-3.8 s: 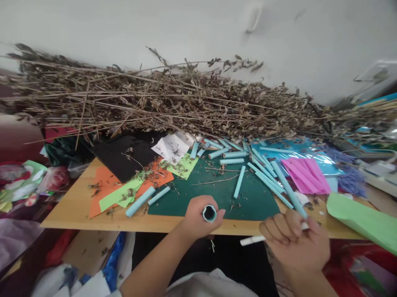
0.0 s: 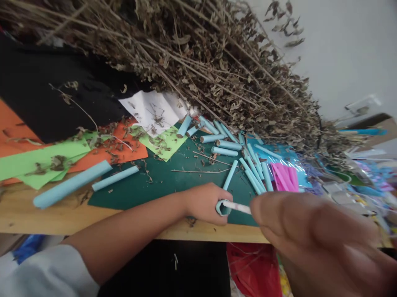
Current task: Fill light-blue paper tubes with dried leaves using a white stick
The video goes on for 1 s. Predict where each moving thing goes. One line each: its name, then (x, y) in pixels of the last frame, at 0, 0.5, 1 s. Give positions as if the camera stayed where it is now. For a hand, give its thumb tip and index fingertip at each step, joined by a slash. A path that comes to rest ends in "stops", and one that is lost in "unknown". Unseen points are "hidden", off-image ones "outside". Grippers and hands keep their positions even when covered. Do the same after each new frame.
wide light-blue paper tube: (221, 208) (217, 194) (219, 202)
white stick: hidden (262, 200) (305, 214)
left hand: (225, 222)/(226, 218) (225, 213)/(227, 209) (225, 213)/(223, 212)

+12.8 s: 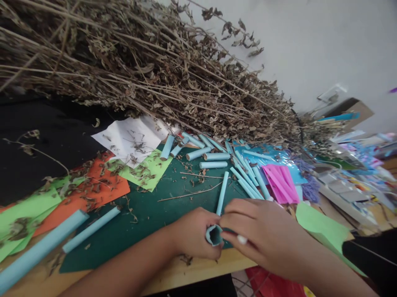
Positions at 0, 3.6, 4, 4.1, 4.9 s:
wide light-blue paper tube: (213, 236) (210, 244) hidden outside hidden
white stick: (236, 237) hidden outside outside outside
left hand: (216, 247)/(218, 245) (228, 262)/(219, 251) unknown

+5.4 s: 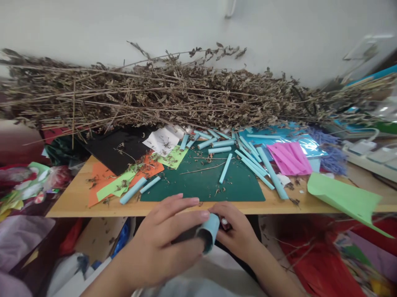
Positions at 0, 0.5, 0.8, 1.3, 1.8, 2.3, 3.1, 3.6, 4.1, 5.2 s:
wide light-blue paper tube: (209, 230) (208, 218) (211, 213) (208, 212) (197, 192) (205, 196) (203, 193) (200, 195) (195, 204) (207, 226)
white stick: (225, 222) (229, 222) (233, 218) (228, 218) (233, 217) (238, 187) (211, 186) (204, 192) (278, 213) (217, 213)
left hand: (198, 242)/(203, 245) (193, 244)/(200, 225) (198, 239)/(203, 220) (193, 214)/(190, 221) (195, 200)/(195, 196) (209, 202)/(211, 192) (208, 201)/(208, 192) (209, 201)/(207, 192) (203, 213)/(202, 195) (210, 231)/(214, 210)
right hand: (212, 226)/(209, 214) (217, 229)/(214, 215) (221, 220)/(220, 208) (216, 219)/(215, 206) (229, 216)/(223, 211) (260, 180)/(246, 183) (216, 174)/(211, 191) (212, 183)/(206, 197) (282, 218)/(268, 215) (213, 211)/(203, 205)

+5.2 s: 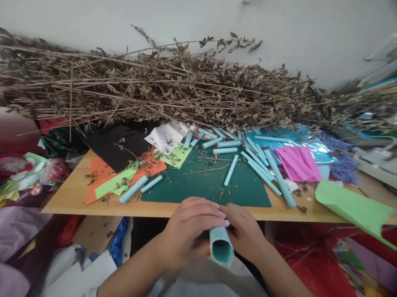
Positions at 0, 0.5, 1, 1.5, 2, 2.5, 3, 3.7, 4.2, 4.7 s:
wide light-blue paper tube: (220, 243) (216, 238) (217, 217) (210, 207) (210, 207) (206, 206) (209, 206) (210, 207) (210, 208) (209, 210)
white stick: (226, 223) (243, 221) (297, 248) (233, 211) (226, 202) (256, 213) (226, 203) (223, 197) (235, 202) (220, 202)
left hand: (223, 247)/(228, 224) (220, 244)/(224, 225) (217, 222)/(220, 209) (213, 214)/(217, 205) (212, 213)/(214, 210) (209, 213)/(212, 205) (211, 213)/(214, 207) (213, 214)/(216, 207) (213, 216)/(216, 207) (213, 214)/(214, 210)
right hand: (222, 220)/(211, 212) (233, 227)/(234, 221) outside/(330, 279) (267, 216)/(248, 224) (239, 203)/(231, 213) (311, 216)/(282, 227) (250, 199)/(237, 211) (233, 183)/(230, 201) (264, 196)/(251, 213) (236, 199)/(229, 213)

